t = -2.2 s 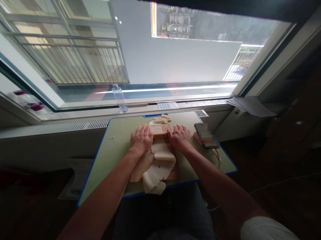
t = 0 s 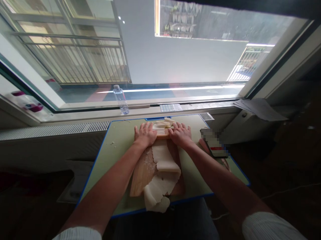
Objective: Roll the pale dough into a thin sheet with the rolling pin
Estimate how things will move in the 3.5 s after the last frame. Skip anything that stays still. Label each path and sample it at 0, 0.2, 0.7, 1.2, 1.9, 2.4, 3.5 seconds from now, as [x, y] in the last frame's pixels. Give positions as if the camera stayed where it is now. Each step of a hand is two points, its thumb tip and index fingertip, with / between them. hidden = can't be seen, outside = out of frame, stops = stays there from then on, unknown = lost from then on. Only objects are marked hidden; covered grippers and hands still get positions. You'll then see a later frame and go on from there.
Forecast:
wooden rolling pin: [162, 137] [161, 133] [161, 131] [163, 138] [161, 132] [162, 137] [175, 121]
left hand: [155, 130]/[153, 123] [156, 124]/[153, 118] [155, 120]/[153, 117] [156, 131]/[154, 126] [156, 122]/[153, 118] [156, 129]/[155, 125] [163, 124]/[161, 117]
right hand: [169, 128]/[172, 123] [167, 122]/[172, 118] [167, 119]/[172, 118] [170, 130]/[174, 127] [167, 123]/[172, 120] [169, 130]/[172, 127] [175, 128]/[176, 131]

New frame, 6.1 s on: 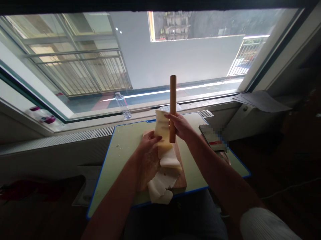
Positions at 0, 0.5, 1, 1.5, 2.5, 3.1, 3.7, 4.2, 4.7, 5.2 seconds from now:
wooden rolling pin: [173, 109] [174, 131] [173, 133] [171, 128] [163, 131] [162, 136] [164, 131] [165, 134] [165, 134] [165, 137]
pale dough sheet: [166, 157] [162, 163] [163, 167] stops
left hand: [165, 137]/[164, 134] [161, 160]/[162, 157] [156, 151]/[155, 153] [162, 142]/[162, 135] [157, 124]/[156, 121] [154, 133]/[153, 127] [156, 124]/[155, 120] [157, 128]/[155, 124] [158, 128]/[156, 124] [158, 132]/[155, 126]
right hand: [163, 115]/[166, 116] [165, 134]/[168, 134] [171, 139]/[171, 138] [170, 134]/[171, 133] [166, 126]/[169, 124] [168, 132]/[174, 127] [174, 124]/[177, 120] [174, 128]/[177, 123] [174, 127]/[176, 122] [174, 131]/[177, 127]

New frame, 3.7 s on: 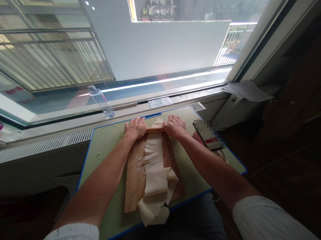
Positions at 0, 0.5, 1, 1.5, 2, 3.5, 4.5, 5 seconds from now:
wooden rolling pin: [155, 130] [156, 134] [156, 134] [157, 137] [157, 130] [157, 135] [155, 132] [157, 144]
left hand: [145, 123]/[143, 118] [146, 128]/[144, 123] [147, 128]/[145, 122] [148, 133]/[144, 126] [149, 122]/[146, 116] [148, 127]/[145, 122] [149, 121]/[146, 117] [147, 141]/[147, 134]
right hand: [165, 121]/[169, 116] [166, 127]/[169, 120] [166, 126]/[168, 119] [166, 130]/[169, 125] [166, 121]/[169, 115] [166, 126]/[170, 119] [161, 119]/[167, 114] [166, 141]/[168, 135]

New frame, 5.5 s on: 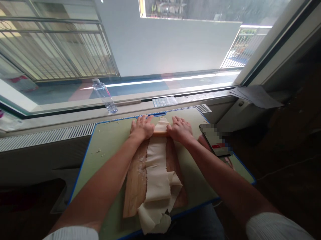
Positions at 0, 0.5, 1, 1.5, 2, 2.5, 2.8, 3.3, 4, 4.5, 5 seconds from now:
wooden rolling pin: [160, 134] [160, 134] [161, 145] [159, 132] [159, 137] [172, 146] [180, 141] [180, 133] [177, 137] stops
left hand: [153, 123]/[152, 116] [153, 123]/[151, 117] [153, 143]/[151, 134] [155, 120]/[152, 116] [155, 127]/[151, 122] [158, 129]/[155, 129] [158, 126]/[156, 126] [159, 139]/[160, 131] [158, 145]/[157, 144] [162, 135]/[161, 130] [159, 125]/[159, 120]
right hand: [170, 125]/[173, 116] [170, 126]/[173, 119] [169, 141]/[172, 134] [164, 121]/[171, 116] [165, 131]/[170, 124] [182, 155]/[182, 153] [188, 153]/[188, 153] [188, 147]/[187, 147] [185, 148]/[185, 149] [185, 150]/[185, 150] [187, 151]/[187, 151]

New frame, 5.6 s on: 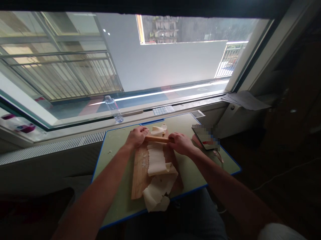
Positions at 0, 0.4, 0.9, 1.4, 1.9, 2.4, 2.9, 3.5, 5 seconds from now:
wooden rolling pin: [160, 139] [155, 138] [156, 144] [159, 146] [157, 141] [158, 140] [158, 143] [159, 136] [158, 136]
left hand: [148, 129]/[148, 130] [145, 134]/[145, 135] [150, 138]/[148, 137] [158, 131]/[155, 131] [151, 135]/[151, 131] [150, 134]/[148, 129] [151, 136]/[149, 131] [155, 126]/[150, 121] [155, 124]/[151, 122]
right hand: [170, 144]/[169, 141] [162, 132]/[166, 129] [164, 147]/[165, 142] [168, 149]/[167, 145] [163, 136]/[166, 129] [165, 131]/[169, 128] [164, 138]/[168, 133] [162, 124]/[170, 122] [160, 123]/[168, 122]

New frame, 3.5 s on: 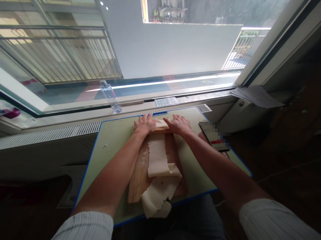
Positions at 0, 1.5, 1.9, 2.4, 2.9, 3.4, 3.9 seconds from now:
wooden rolling pin: [160, 131] [159, 130] [161, 135] [161, 144] [155, 140] [155, 134] [156, 143]
left hand: [156, 119]/[151, 114] [156, 118]/[151, 114] [156, 128]/[151, 121] [155, 141]/[153, 136] [148, 132]/[147, 124] [150, 121]/[147, 115] [151, 136]/[149, 127]
right hand: [164, 118]/[173, 116] [162, 117]/[171, 116] [167, 128]/[173, 124] [166, 147]/[168, 141] [163, 130]/[167, 123] [161, 120]/[168, 112] [167, 136]/[168, 126]

